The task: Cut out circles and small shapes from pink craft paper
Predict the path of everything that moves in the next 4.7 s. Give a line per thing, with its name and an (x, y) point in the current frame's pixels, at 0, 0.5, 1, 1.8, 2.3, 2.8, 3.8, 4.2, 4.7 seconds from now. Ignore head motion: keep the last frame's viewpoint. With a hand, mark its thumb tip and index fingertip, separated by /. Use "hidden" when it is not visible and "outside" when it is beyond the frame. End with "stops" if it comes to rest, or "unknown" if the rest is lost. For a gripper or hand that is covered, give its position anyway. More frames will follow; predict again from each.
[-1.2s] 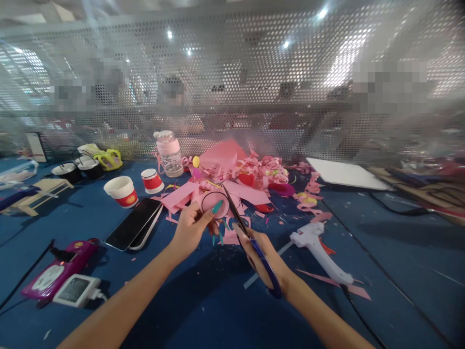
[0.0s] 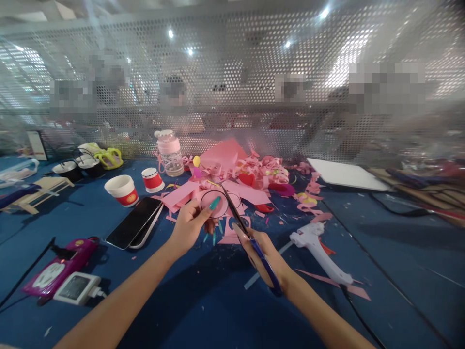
right hand: (237, 231)/(234, 245) (236, 231)/(234, 245) (237, 233)/(226, 232) (237, 233)/(227, 231) (238, 232)/(226, 230) (237, 232)/(227, 232) (236, 230)/(228, 234) (235, 232)/(226, 231) (233, 231)/(229, 238)

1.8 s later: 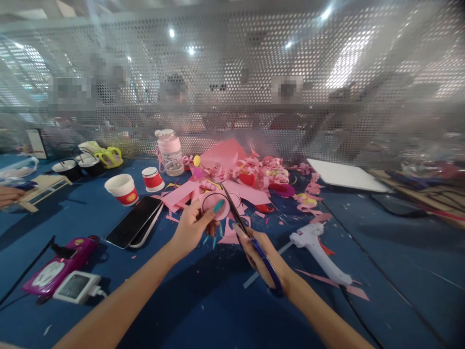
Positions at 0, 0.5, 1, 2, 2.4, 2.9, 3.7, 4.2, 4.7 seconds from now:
left hand: (218, 207)/(213, 214) (219, 207)/(213, 215) (218, 207)/(211, 216) (217, 206)/(210, 214) (217, 206)/(209, 216) (215, 205)/(214, 211) (214, 202)/(211, 204) stops
right hand: (237, 233)/(227, 230) (238, 232)/(226, 230) (237, 232)/(227, 231) (237, 230)/(228, 234) (236, 232)/(226, 231) (233, 231)/(230, 238) (232, 232)/(229, 239) (232, 233)/(230, 240) (237, 231)/(233, 244)

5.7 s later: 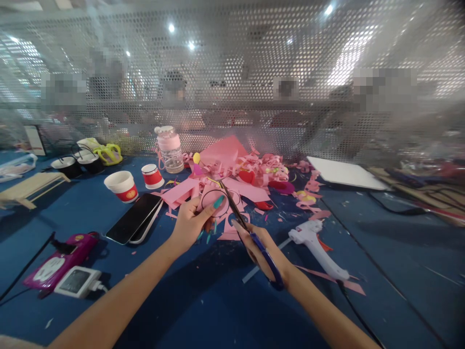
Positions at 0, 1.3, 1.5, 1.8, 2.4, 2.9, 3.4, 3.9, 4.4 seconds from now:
left hand: (218, 204)/(210, 214) (218, 203)/(210, 215) (218, 204)/(213, 213) (216, 202)/(216, 205) (216, 201)/(214, 207) (212, 198)/(209, 202) (215, 200)/(212, 197) (218, 205)/(220, 218) (221, 205)/(221, 219)
right hand: (237, 227)/(232, 239) (237, 227)/(234, 239) (237, 227)/(240, 243) (236, 229)/(240, 244) (237, 229)/(237, 243) (235, 230)/(242, 244) (238, 227)/(247, 245) (232, 230)/(239, 244) (236, 229)/(237, 244)

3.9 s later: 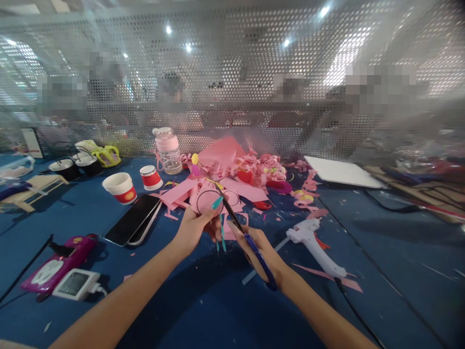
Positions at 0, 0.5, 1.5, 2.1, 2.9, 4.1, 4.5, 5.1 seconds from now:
right hand: (230, 229)/(237, 244) (234, 229)/(235, 244) (235, 228)/(235, 241) (234, 228)/(232, 241) (233, 228)/(229, 239) (232, 228)/(230, 240) (232, 229)/(235, 245) (232, 228)/(232, 241)

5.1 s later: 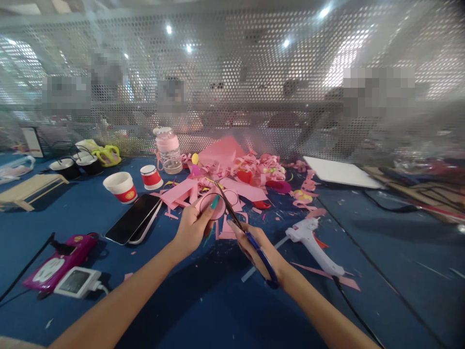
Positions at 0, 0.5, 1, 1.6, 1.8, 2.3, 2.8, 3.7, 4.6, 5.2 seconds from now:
left hand: (217, 204)/(215, 216) (217, 204)/(214, 218) (218, 204)/(215, 218) (218, 204)/(214, 222) (218, 204)/(213, 222) (221, 207)/(222, 221) (219, 205)/(217, 220) (220, 204)/(216, 230) (220, 206)/(215, 223) (221, 206)/(216, 225)

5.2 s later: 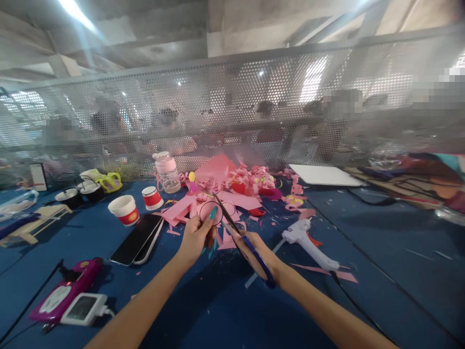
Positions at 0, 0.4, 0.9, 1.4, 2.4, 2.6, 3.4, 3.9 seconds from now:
blue-handled scissors: (242, 238) (242, 238) (242, 237) (243, 237) (236, 247) stops
pink paper circle with black outline: (210, 213) (209, 214) (210, 214) (210, 215) (199, 227) stops
left hand: (216, 214)/(214, 234) (213, 213)/(211, 227) (215, 214)/(212, 229) (214, 214)/(212, 231) (202, 228)/(203, 243) stops
right hand: (231, 233)/(232, 248) (229, 234)/(235, 249) (229, 233)/(237, 248) (230, 236)/(241, 249) (220, 242)/(228, 254) (220, 242)/(229, 255) (222, 244)/(223, 251) (222, 244)/(223, 251)

